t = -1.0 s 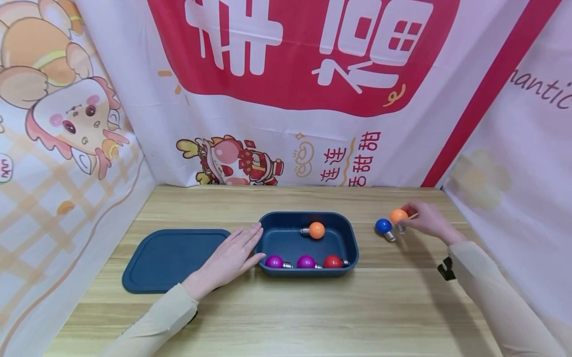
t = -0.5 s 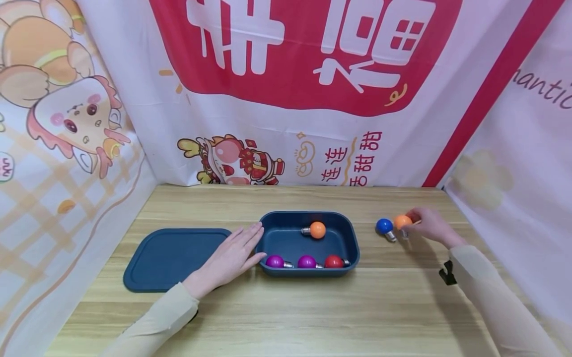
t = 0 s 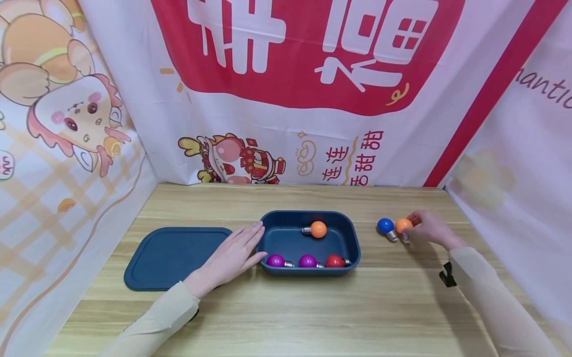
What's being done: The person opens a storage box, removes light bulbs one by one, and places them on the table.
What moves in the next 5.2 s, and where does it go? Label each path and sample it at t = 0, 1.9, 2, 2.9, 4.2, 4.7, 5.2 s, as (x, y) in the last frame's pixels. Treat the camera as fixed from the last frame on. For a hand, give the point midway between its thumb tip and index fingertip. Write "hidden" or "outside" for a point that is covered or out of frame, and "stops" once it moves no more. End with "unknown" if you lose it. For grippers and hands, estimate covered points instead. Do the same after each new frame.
right hand: (399, 227) (401, 228) (401, 227) (395, 216) (361, 223) (347, 233) (336, 244)

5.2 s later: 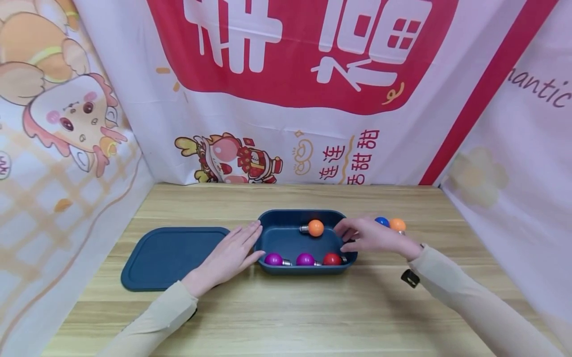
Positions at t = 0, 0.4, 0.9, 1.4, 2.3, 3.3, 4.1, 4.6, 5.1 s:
red light bulb: (333, 260) (333, 260) (333, 260) (329, 257) (331, 250) (341, 232) (363, 221) (380, 216) (390, 215)
right hand: (333, 242) (327, 248) (325, 254) (323, 257) (324, 250) (333, 231) (356, 219) (372, 215) (383, 214)

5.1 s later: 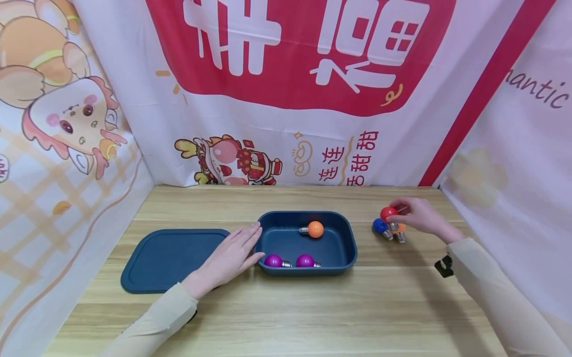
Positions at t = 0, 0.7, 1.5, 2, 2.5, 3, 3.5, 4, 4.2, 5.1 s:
red light bulb: (390, 216) (405, 218) (416, 227) (416, 234) (414, 235) stops
right hand: (383, 215) (397, 216) (409, 225) (411, 232) (409, 233) (408, 233) (410, 232) (414, 225) (411, 223) (392, 219)

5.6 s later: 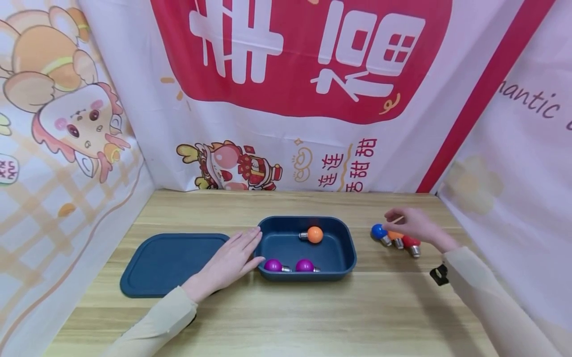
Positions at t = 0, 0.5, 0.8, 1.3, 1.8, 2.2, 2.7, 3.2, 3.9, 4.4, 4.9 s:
purple light bulb: (306, 266) (306, 266) (306, 266) (306, 266) (306, 266) (306, 266) (306, 266) (306, 266) (303, 265) (308, 261) (320, 249)
right hand: (378, 223) (362, 225) (353, 229) (339, 232) (325, 239) (313, 250) (303, 258) (299, 262) (298, 265) (303, 260) (313, 246)

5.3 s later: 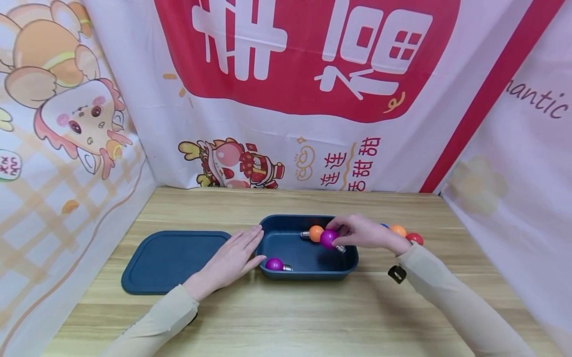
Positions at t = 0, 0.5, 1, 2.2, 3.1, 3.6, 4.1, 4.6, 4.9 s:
purple light bulb: (331, 240) (344, 233) (358, 228) (409, 225) (428, 229) (430, 233) (429, 237) stops
right hand: (325, 238) (338, 231) (353, 227) (403, 223) (424, 227) (426, 230) stops

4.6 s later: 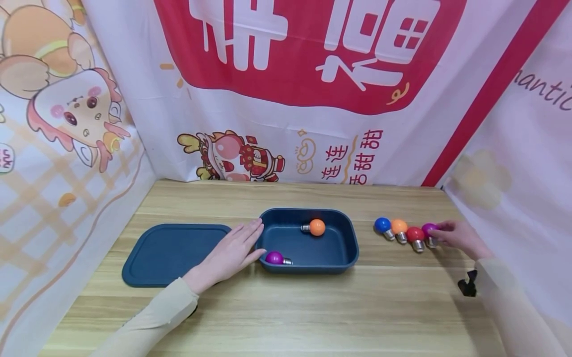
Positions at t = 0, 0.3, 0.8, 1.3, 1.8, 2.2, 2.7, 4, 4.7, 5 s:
right hand: (426, 230) (427, 230) (426, 230) (429, 230) (433, 229) (435, 223) (423, 216) (371, 211) (339, 216) (328, 220)

